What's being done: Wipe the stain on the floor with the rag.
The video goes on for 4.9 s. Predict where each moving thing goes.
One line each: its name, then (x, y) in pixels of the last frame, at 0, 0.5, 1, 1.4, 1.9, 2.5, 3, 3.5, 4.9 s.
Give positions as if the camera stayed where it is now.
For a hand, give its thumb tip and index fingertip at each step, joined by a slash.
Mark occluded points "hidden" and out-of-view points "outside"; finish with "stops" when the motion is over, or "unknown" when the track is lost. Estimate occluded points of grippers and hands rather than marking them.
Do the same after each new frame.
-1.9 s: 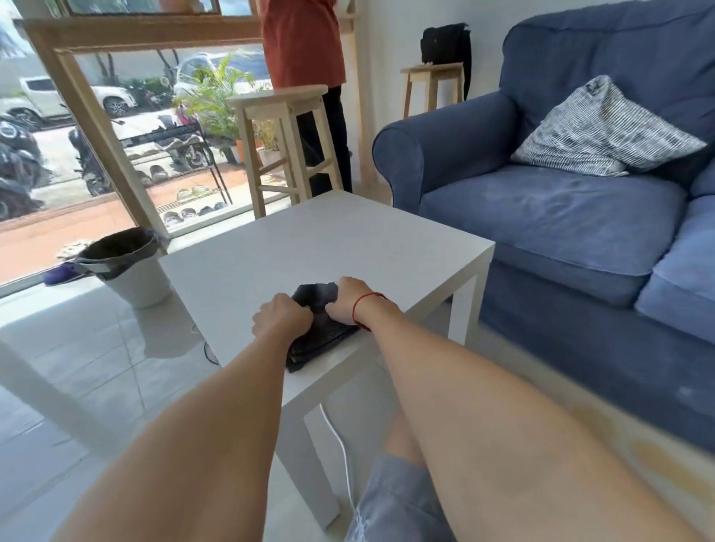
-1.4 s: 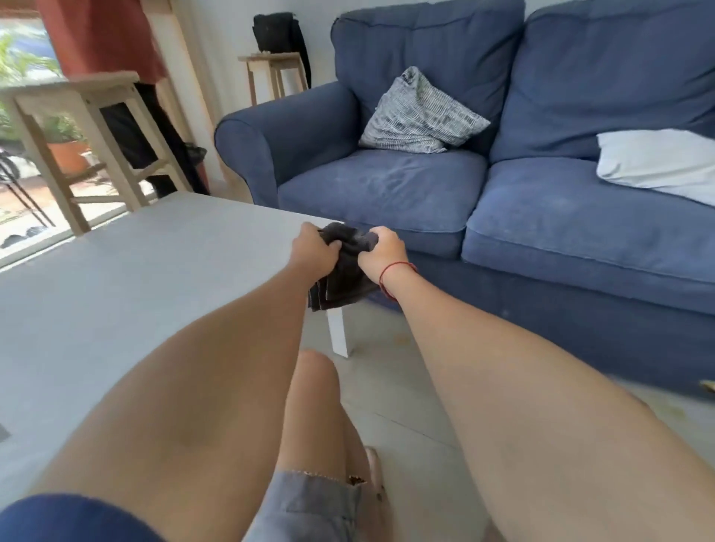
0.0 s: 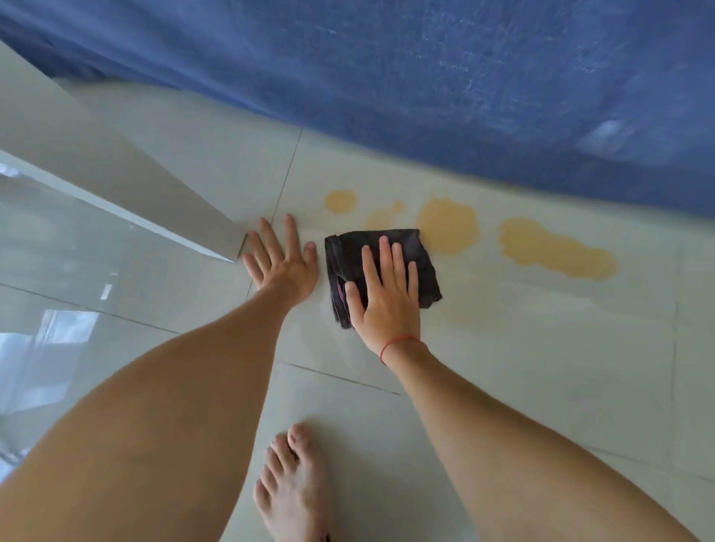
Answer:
dark gray folded rag: (382, 274) (370, 240) (399, 244) (358, 225) (392, 224) (451, 277) (426, 245) (458, 227) (491, 290)
left hand: (307, 243)/(285, 216) (308, 247)/(287, 218) (307, 246)/(284, 217) (306, 247)/(281, 219) (306, 249)/(284, 221) (361, 236)/(336, 201) (365, 240)/(343, 205) (368, 238)/(347, 202) (386, 236)/(373, 188)
right hand: (352, 284)/(368, 252) (332, 241)/(350, 209) (372, 244)/(380, 212) (327, 240)/(326, 208) (352, 226)/(363, 194) (422, 281)/(441, 246) (393, 250)/(397, 218) (437, 213)/(447, 188) (468, 286)/(472, 260)

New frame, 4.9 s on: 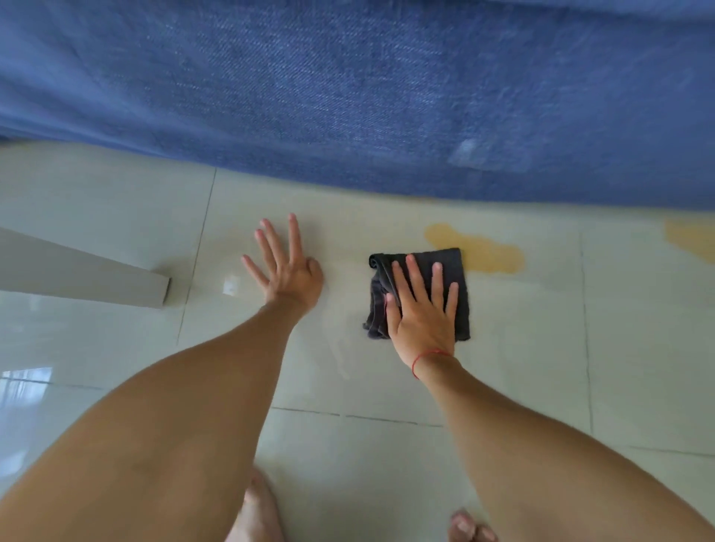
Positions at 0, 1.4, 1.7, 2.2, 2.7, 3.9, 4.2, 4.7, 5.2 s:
dark gray folded rag: (418, 295) (441, 256) (477, 292) (432, 243) (489, 282) (290, 266) (391, 277) (289, 276) (461, 268)
left hand: (307, 258)/(287, 214) (363, 250)/(347, 218) (365, 250)/(348, 219) (364, 250)/(349, 216) (285, 269)/(258, 242) (228, 284)/(214, 256) (221, 289)/(208, 259) (214, 293)/(201, 260) (294, 278)/(276, 246)
right hand: (391, 297)/(396, 269) (405, 252)/(418, 221) (448, 295)/(452, 264) (402, 239)/(413, 210) (462, 272)/(474, 243) (256, 282)/(255, 251) (362, 280)/(367, 252) (259, 294)/(254, 267) (432, 258)/(448, 229)

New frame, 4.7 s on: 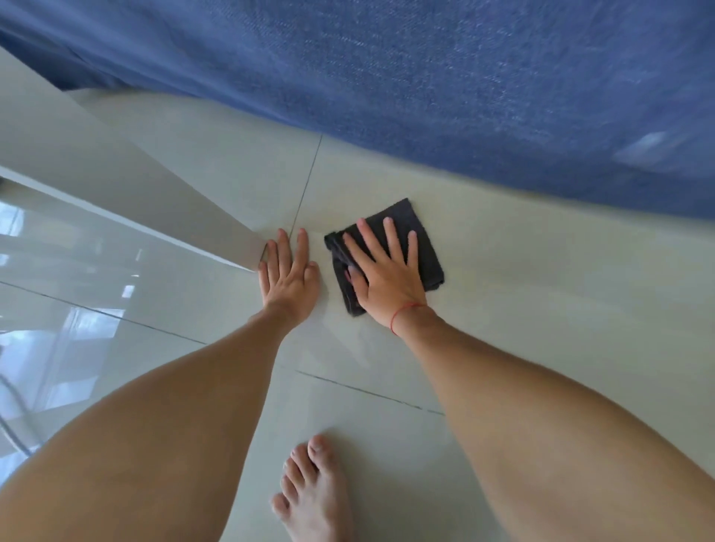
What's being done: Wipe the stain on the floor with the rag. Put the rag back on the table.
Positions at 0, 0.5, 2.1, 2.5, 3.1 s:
dark gray folded rag: (384, 257) (573, 275) (452, 338) hidden hidden
left hand: (308, 263)/(297, 228) (389, 260)/(374, 224) (440, 322)/(400, 309) unknown
right hand: (353, 271)/(348, 242) (542, 260)/(562, 231) unknown

